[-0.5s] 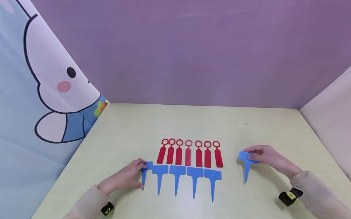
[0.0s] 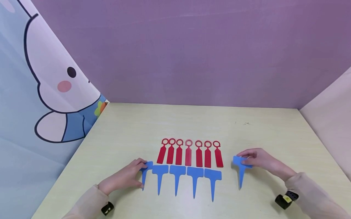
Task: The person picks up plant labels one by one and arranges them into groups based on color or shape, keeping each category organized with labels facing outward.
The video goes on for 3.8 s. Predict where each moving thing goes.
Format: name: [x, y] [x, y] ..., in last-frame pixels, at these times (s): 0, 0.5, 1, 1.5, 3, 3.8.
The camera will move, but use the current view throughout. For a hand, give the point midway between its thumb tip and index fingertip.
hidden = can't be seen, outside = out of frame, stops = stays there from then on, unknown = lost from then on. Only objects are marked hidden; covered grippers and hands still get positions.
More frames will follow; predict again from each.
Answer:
blue T-shaped plant label: [242, 165] [238, 170] [236, 175] [236, 177] stops
right hand: [238, 159] [234, 164] [232, 168] [232, 172] stops

